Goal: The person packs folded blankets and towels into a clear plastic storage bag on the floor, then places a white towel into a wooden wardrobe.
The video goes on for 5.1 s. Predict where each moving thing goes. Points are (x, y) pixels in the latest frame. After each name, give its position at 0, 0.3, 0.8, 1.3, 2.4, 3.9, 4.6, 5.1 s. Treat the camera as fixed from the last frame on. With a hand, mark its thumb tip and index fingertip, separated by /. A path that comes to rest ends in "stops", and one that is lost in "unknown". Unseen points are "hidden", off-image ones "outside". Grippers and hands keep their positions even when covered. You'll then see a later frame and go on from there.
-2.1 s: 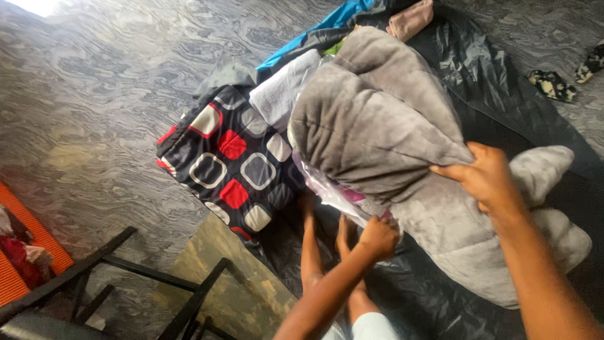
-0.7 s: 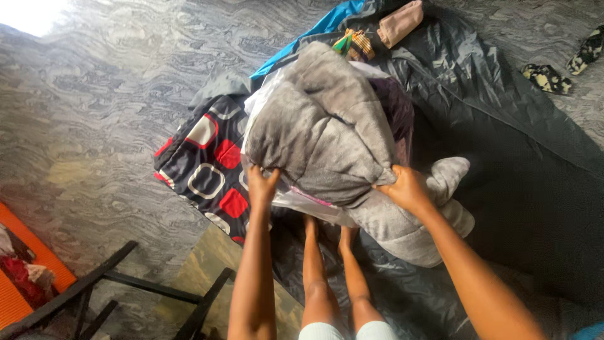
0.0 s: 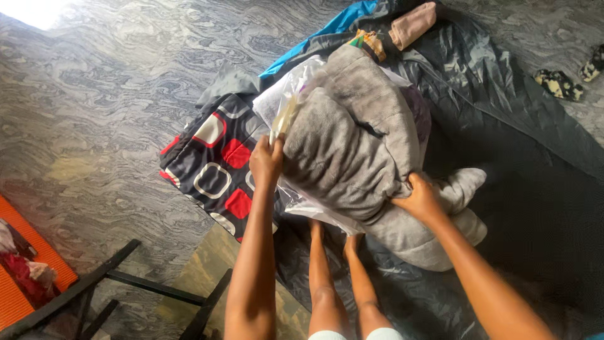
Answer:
gray plush blanket: (363, 156) (370, 158) (386, 159) (391, 166) (386, 186) (360, 187) (374, 186) (371, 172)
clear plastic storage bag: (307, 161) (310, 141) (313, 141) (320, 128) (372, 125) (361, 113) (352, 113) (299, 110)
left hand: (278, 138)/(272, 146) (282, 140)/(279, 153) (283, 139)/(280, 150) (327, 170)/(321, 162) (347, 151)/(341, 157) (344, 131)/(328, 127) (328, 140)/(314, 140) (272, 172)/(251, 169)
right hand: (390, 199)/(406, 183) (384, 201)/(402, 182) (331, 203)/(338, 165) (316, 177)/(311, 166) (347, 175)/(348, 171) (432, 190)/(427, 192) (450, 208)/(445, 212) (464, 190)/(460, 197)

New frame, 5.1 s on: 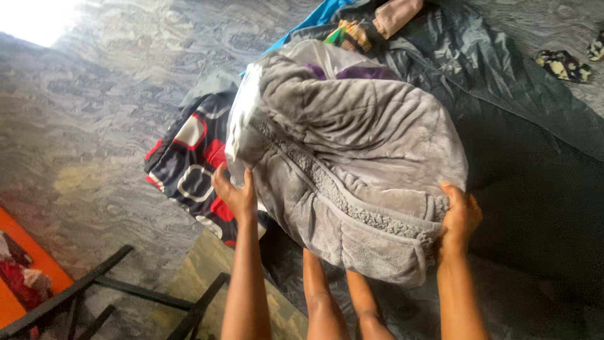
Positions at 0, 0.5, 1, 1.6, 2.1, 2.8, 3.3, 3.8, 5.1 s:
gray plush blanket: (349, 170) (347, 168) (358, 154) (371, 135) (360, 146) (329, 145) (320, 146) (323, 154) (318, 156)
clear plastic storage bag: (274, 109) (257, 125) (240, 140) (249, 146) (257, 144) (308, 148) (293, 157) (309, 146) (323, 136)
left hand: (247, 174)/(226, 172) (316, 229)/(310, 219) (342, 206)/(335, 195) (404, 225)/(402, 219) (405, 222)/(403, 222) (391, 222)/(392, 228) (370, 189)/(374, 204) (375, 192)/(378, 208) (356, 193)/(351, 202)
right hand: (449, 186)/(445, 194) (449, 187)/(450, 185) (466, 155)/(468, 151) (431, 127)/(460, 161) (366, 245)/(369, 210) (318, 160)/(316, 153) (327, 145)/(327, 131) (315, 140)/(317, 128) (384, 146)/(389, 146)

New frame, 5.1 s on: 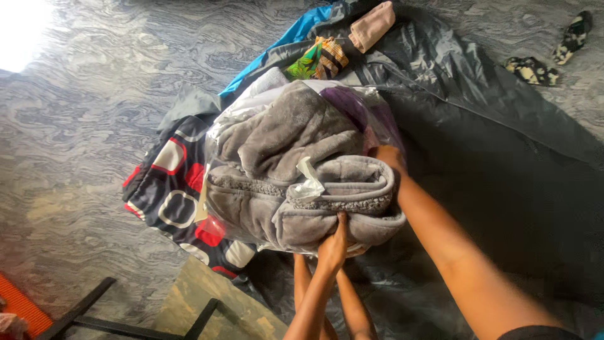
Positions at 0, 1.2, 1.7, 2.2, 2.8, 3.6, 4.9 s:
gray plush blanket: (302, 175) (357, 161) (353, 158) (351, 174) (353, 177) (333, 172) (331, 179)
clear plastic storage bag: (302, 165) (340, 162) (383, 116) (383, 116) (340, 120) (404, 72) (341, 157)
left hand: (342, 214)/(338, 221) (460, 206)/(448, 190) (324, 72)/(319, 71) (350, 149)/(349, 154) (329, 117)/(324, 111) (329, 98)/(325, 97) (234, 201)/(240, 194)
right hand: (368, 160)/(373, 160) (409, 182)/(431, 124) (402, 171)/(430, 115) (400, 186)/(377, 143) (376, 195)/(369, 179) (338, 120)/(340, 102) (417, 159)/(436, 139)

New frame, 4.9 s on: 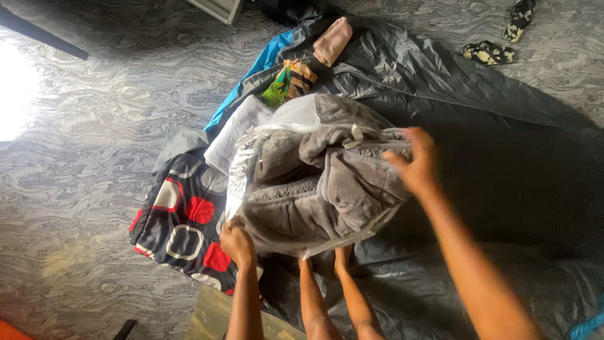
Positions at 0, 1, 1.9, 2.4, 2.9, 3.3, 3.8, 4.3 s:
gray plush blanket: (316, 189) (365, 189) (358, 187) (344, 192) (384, 184) (398, 190) (399, 198) (407, 208)
clear plastic storage bag: (307, 175) (345, 163) (385, 172) (385, 187) (461, 234) (450, 207) (568, 239) hidden
left hand: (233, 224)/(238, 216) (314, 222)/(318, 218) (325, 193)/(315, 193) (288, 211)/(288, 209) (298, 170)/(298, 182) (354, 176)/(352, 180) (334, 189)/(324, 197) (343, 192)/(327, 176)
right hand: (388, 157)/(402, 136) (371, 188)/(375, 178) (431, 180)/(433, 177) (405, 189)/(412, 192) (471, 187)/(473, 191) (466, 200)/(470, 216) (473, 180)/(479, 185) (477, 188)/(480, 175)

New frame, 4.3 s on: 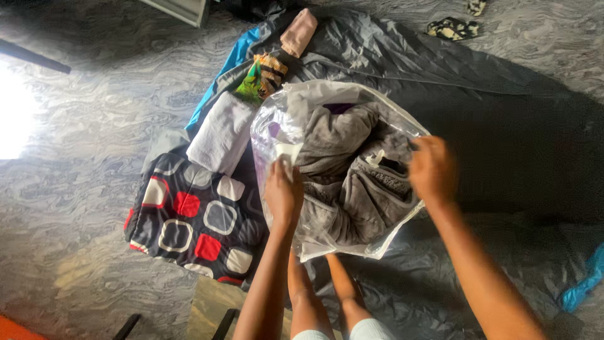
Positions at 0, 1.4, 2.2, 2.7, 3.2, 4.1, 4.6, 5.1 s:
gray plush blanket: (349, 175) (338, 170) stops
clear plastic storage bag: (340, 170) (361, 171) (348, 176) (332, 174) (335, 172) (364, 161) stops
left hand: (294, 167)/(279, 154) (323, 217)/(295, 199) (281, 196)/(262, 189) (327, 199)/(300, 176) (327, 200)/(305, 184) (196, 243)/(192, 236) (195, 217)/(199, 215) (205, 193)/(206, 190)
right hand: (415, 152)/(415, 140) (319, 218)/(324, 194) (378, 177)/(385, 167) (379, 177)/(389, 171) (363, 187)/(371, 171) (223, 220)/(227, 217) (221, 187)/(229, 189) (236, 156)/(245, 161)

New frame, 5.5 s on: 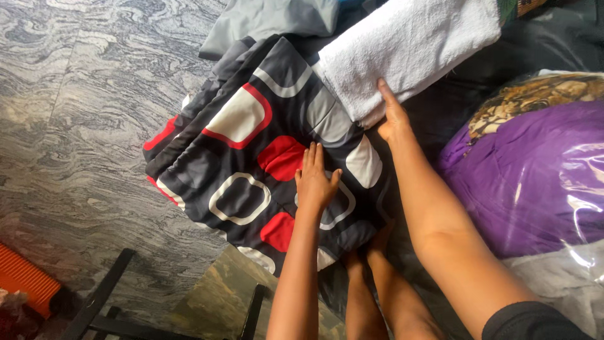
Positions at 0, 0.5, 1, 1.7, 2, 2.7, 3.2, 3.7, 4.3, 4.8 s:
folded white towels: (408, 52) (418, 57) (537, 109) hidden hidden hidden outside hidden outside hidden
left hand: (339, 172)/(317, 143) (331, 170)/(314, 155) (243, 207)/(226, 174) unknown
right hand: (382, 84)/(378, 88) (429, 73)/(411, 69) outside/(537, 111) unknown

